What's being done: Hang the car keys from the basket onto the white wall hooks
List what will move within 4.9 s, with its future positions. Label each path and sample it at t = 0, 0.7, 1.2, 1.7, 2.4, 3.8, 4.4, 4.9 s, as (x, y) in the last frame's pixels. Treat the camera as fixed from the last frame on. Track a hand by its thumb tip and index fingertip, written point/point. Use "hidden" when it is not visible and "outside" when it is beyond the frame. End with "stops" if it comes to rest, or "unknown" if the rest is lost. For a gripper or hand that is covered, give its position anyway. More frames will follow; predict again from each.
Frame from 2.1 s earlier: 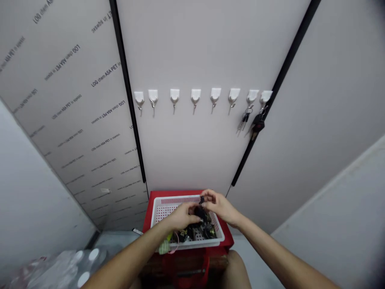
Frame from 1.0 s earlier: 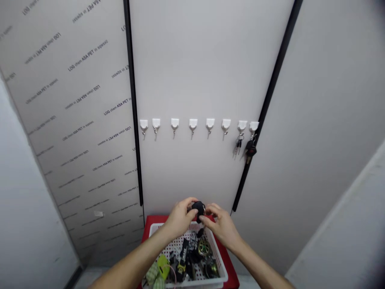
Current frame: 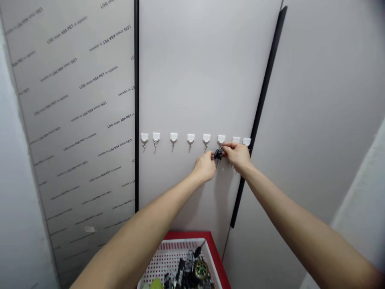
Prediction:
brass keys on large ring: (201, 271) (199, 264) (199, 260) (187, 241) (195, 183) (203, 165) stops
black keys with small rings: hidden hidden hidden hidden hidden (184, 275) (183, 273) (188, 243)
left hand: (212, 163)/(215, 156) (185, 280)/(191, 274) (196, 271)/(201, 252) (189, 231)/(190, 238) (192, 178)/(194, 172) (178, 286)/(181, 270) (178, 288)/(180, 270) (189, 252)/(194, 248)
right hand: (223, 148)/(220, 147) (204, 280)/(192, 268) (196, 243)/(193, 232) (201, 228)/(199, 218) (201, 171)/(202, 174) (194, 281)/(188, 274) (196, 271)/(189, 273) (192, 231)/(193, 229)

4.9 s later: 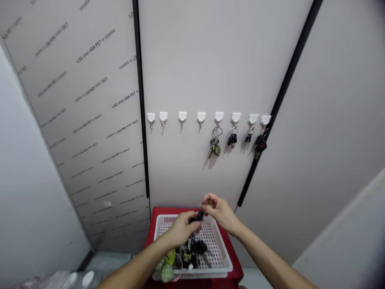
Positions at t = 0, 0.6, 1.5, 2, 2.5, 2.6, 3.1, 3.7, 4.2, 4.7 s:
black keys with small rings: (198, 217) (195, 159) (198, 140) stops
black keys with silver clip: (202, 248) (202, 248) (202, 248) (198, 238) (195, 225) (195, 220) (194, 214) (187, 218) (183, 200) (175, 169)
left hand: (199, 225)/(204, 221) (196, 167)/(198, 163) (189, 199)/(190, 193) (189, 249)/(192, 239) (193, 232)/(198, 227) (192, 228)/(196, 227) (194, 218)/(195, 219) (192, 220)/(189, 224) (184, 201)/(185, 201) (179, 174)/(182, 167)
right hand: (202, 207)/(203, 206) (202, 152)/(201, 151) (199, 206)/(194, 202) (206, 245)/(198, 239) (200, 225)/(195, 222) (202, 223)/(196, 221) (199, 216)/(192, 213) (194, 217)/(192, 222) (190, 201)/(189, 207) (178, 163)/(180, 167)

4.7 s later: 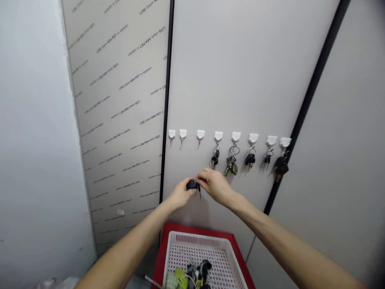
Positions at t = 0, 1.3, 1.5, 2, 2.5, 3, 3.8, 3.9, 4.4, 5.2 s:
black keys with silver clip: (193, 185) (192, 176) (195, 179) (196, 161) (195, 164) stops
black keys with silver key: outside outside outside outside outside outside outside (202, 280) (212, 257) (207, 236)
keychain with green charms and black strap: (177, 280) (177, 280) (177, 280) (177, 280) (177, 280) (184, 286) (182, 284) (182, 285) (184, 284) (181, 281)
left hand: (197, 190)/(199, 184) (195, 162)/(201, 151) (195, 158)/(199, 149) (194, 151)/(197, 148) (200, 248)/(203, 243) (204, 268)/(204, 260) (184, 256)/(187, 255) (183, 255)/(186, 253) (187, 249)/(190, 241) (203, 241)/(203, 237)
right hand: (197, 179)/(199, 183) (201, 154)/(196, 157) (196, 159)/(192, 163) (198, 148)/(195, 149) (208, 256)/(199, 249) (210, 247)/(207, 245) (205, 275)/(199, 258) outside/(201, 272) (216, 259)/(215, 258) (210, 228)/(211, 226)

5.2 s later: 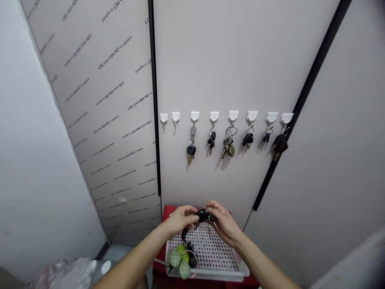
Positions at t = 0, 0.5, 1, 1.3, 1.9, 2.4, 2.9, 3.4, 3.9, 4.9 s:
black keys with silver key: (204, 216) (205, 219) (212, 237) (216, 246) (201, 213) (197, 210) (189, 201) (180, 159) (173, 133) (174, 135)
left hand: (200, 221)/(201, 217) (193, 201)/(193, 203) (193, 245)/(198, 238) (194, 246)/(198, 240) (200, 222)/(199, 209) (198, 214)/(197, 214) (190, 199)/(192, 205) (173, 161)/(175, 157) (169, 139)/(170, 133) (179, 248)/(179, 251)
right hand: (207, 209)/(208, 207) (203, 208)/(201, 213) (210, 256)/(204, 243) (222, 246)/(214, 243) (209, 206)/(210, 206) (202, 199)/(203, 197) (194, 200)/(191, 198) (179, 151)/(179, 155) (177, 125)/(174, 125) (186, 242)/(188, 245)

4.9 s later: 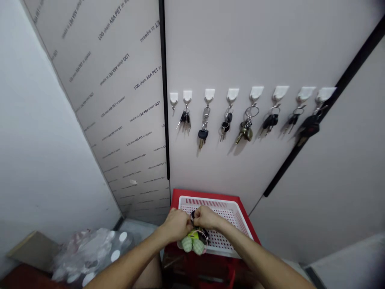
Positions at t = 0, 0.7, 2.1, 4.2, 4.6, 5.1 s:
large black car key bunch: (309, 127) (309, 127) (309, 127) (321, 130) (315, 123) (313, 116)
keychain with green charms and black strap: (193, 241) (182, 175) (178, 157) stops
left hand: (190, 227)/(190, 230) (188, 152)/(188, 157) (224, 152)/(207, 120) (234, 192)/(227, 182) (270, 128)/(256, 127) (268, 105)/(267, 108)
right hand: (197, 222)/(199, 225) (179, 133)/(183, 140) (254, 141)/(279, 107) (330, 148)/(329, 138) (332, 124)/(340, 115) (327, 115)/(330, 106)

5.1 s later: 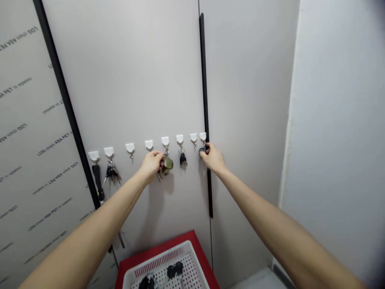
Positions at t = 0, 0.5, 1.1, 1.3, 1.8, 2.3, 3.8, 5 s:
large black car key bunch: (204, 150) (204, 151) (206, 138) (209, 146) (211, 151) (197, 140) (165, 251) hidden
brass keys on large ring: (165, 164) (166, 162) (169, 160) (146, 167) (160, 181) (146, 154) hidden hidden
black keys with silver key: (111, 172) (111, 172) (111, 172) (111, 172) (111, 172) (111, 172) (111, 172) (102, 146)
keychain with green charms and black strap: (99, 186) (99, 186) (99, 186) (99, 186) (99, 186) (99, 186) (90, 227) (72, 216)
left hand: (166, 154)/(165, 157) (166, 148)/(169, 148) (158, 143)/(161, 139) (139, 153)/(141, 148) (155, 168)/(154, 173) (139, 139)/(135, 146) (97, 181)/(92, 173) (86, 156)/(92, 161)
right hand: (204, 151)/(205, 145) (201, 154)/(206, 144) (205, 135)/(200, 136) (209, 142)/(202, 141) (208, 148)/(205, 144) (190, 139)/(188, 141) (160, 242)/(158, 243) (95, 149)/(95, 150)

